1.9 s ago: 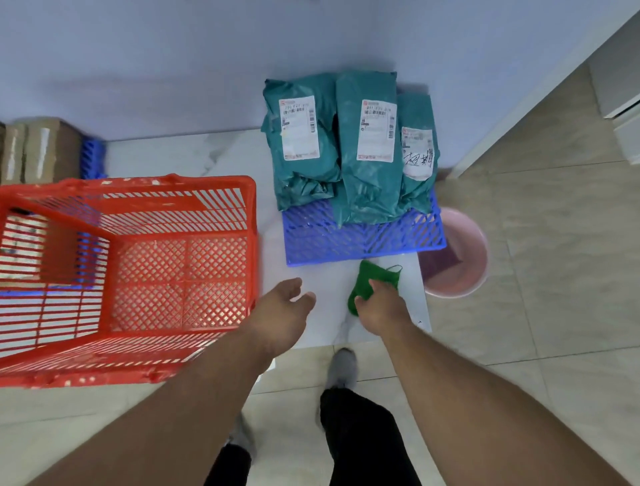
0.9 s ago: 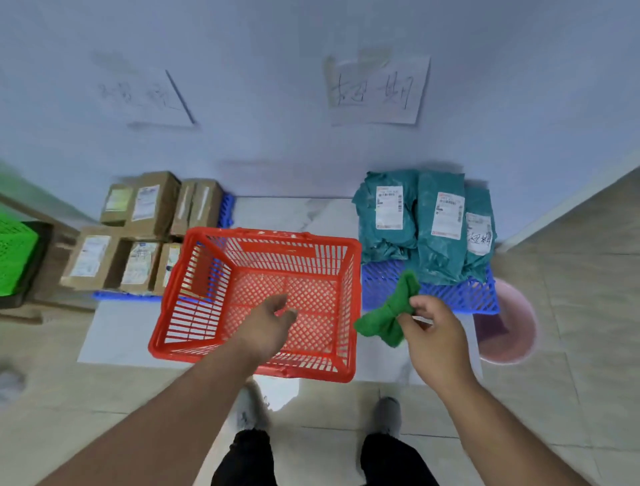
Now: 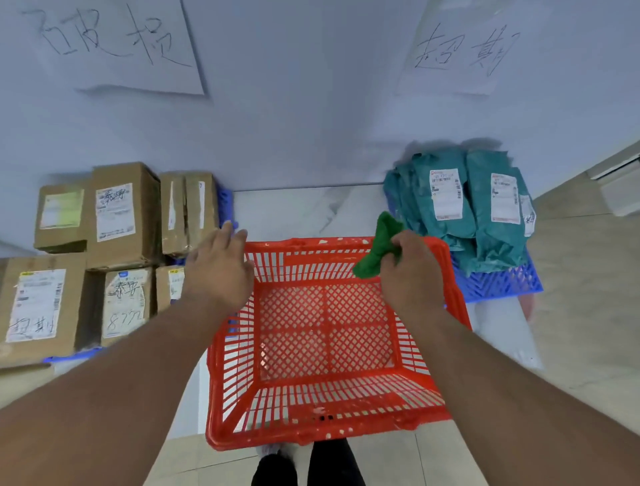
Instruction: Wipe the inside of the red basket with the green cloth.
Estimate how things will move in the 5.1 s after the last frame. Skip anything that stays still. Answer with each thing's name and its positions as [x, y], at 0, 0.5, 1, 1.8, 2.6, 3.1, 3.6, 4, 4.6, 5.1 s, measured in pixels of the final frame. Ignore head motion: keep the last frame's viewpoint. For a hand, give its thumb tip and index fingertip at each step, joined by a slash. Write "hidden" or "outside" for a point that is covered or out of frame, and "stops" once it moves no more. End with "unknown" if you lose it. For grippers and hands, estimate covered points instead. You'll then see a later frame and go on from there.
green cloth: [380, 248] [365, 236] [354, 236] [350, 238] [331, 298] [269, 268] [289, 262] [296, 231] [316, 238] [398, 311]
red plastic shopping basket: [332, 336] [333, 343] [333, 342] [333, 341] [337, 338] [344, 331] [346, 331] [345, 328] [342, 332] [339, 333]
left hand: [254, 256]/[243, 228] [256, 274]/[245, 233] [257, 281]/[245, 233] [253, 279]/[245, 232] [248, 279]/[245, 233] [249, 284]/[247, 238] [255, 284]/[248, 236] [237, 252]/[230, 239] [244, 256]/[237, 237] [259, 321]/[254, 295]
right hand: [391, 252]/[389, 246] [349, 251]/[349, 225] [341, 267]/[343, 228] [349, 252]/[348, 244] [345, 296]/[348, 288] [277, 266]/[280, 258] [304, 262]/[301, 255] [297, 245]/[295, 235] [314, 257]/[300, 241] [414, 311]/[402, 297]

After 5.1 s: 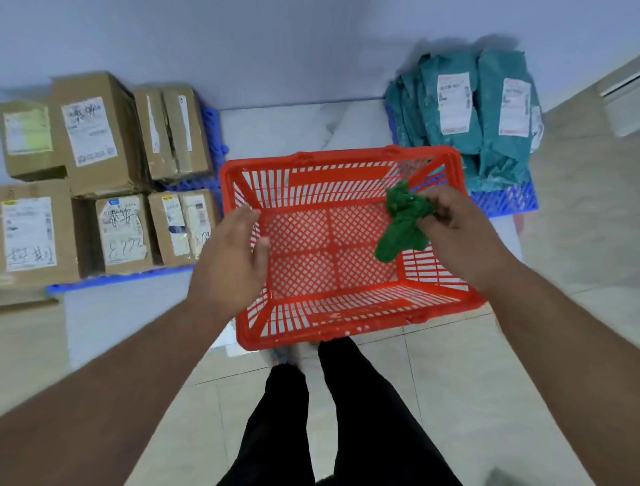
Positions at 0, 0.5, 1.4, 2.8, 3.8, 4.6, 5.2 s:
green cloth: [404, 221] [396, 313] [351, 331] [327, 310] [327, 320] [522, 243] [467, 242]
red plastic shopping basket: [345, 246] [347, 240] [348, 241] [348, 242] [350, 241] [357, 253] [350, 251]
left hand: [265, 236]/[257, 212] [275, 352]/[273, 329] [278, 338]/[270, 325] [329, 343]/[299, 333] [330, 343]/[296, 315] [293, 299]/[275, 282] [228, 276]/[227, 272]
right hand: [420, 221]/[409, 206] [414, 353]/[398, 336] [346, 372]/[335, 362] [332, 313]/[334, 314] [340, 323]/[338, 322] [526, 237]/[533, 235] [464, 235]/[473, 228]

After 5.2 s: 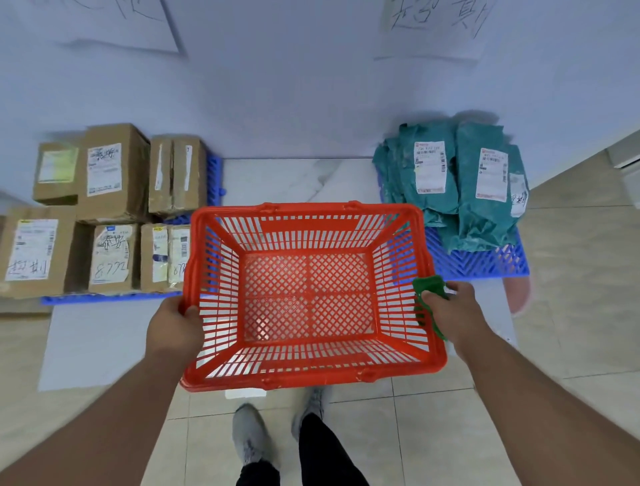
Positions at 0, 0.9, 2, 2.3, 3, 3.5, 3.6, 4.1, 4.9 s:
green cloth: [430, 300] [467, 279] outside outside outside outside outside outside outside
red plastic shopping basket: [312, 296] [271, 305] outside hidden hidden hidden hidden hidden outside
left hand: [189, 306]/[191, 302] [16, 337]/[56, 339] unknown
right hand: [426, 292]/[439, 286] [452, 259]/[443, 257] outside outside unknown

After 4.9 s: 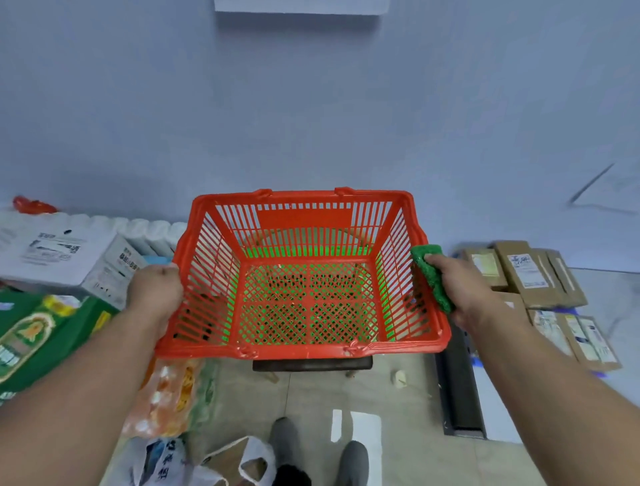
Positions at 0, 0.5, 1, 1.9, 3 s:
green cloth: [432, 275] [405, 272] [404, 286] [398, 309] [408, 296]
red plastic shopping basket: [305, 278] [296, 272] [310, 285] [310, 301] [310, 303]
left hand: [174, 262]/[183, 274] [192, 261]/[200, 273] [222, 280]/[229, 285] [224, 298]/[229, 307] [230, 300]/[236, 303]
right hand: [423, 256]/[416, 267] [400, 255]/[397, 264] [399, 274]/[394, 276] [394, 296]/[389, 300] [414, 283]/[406, 284]

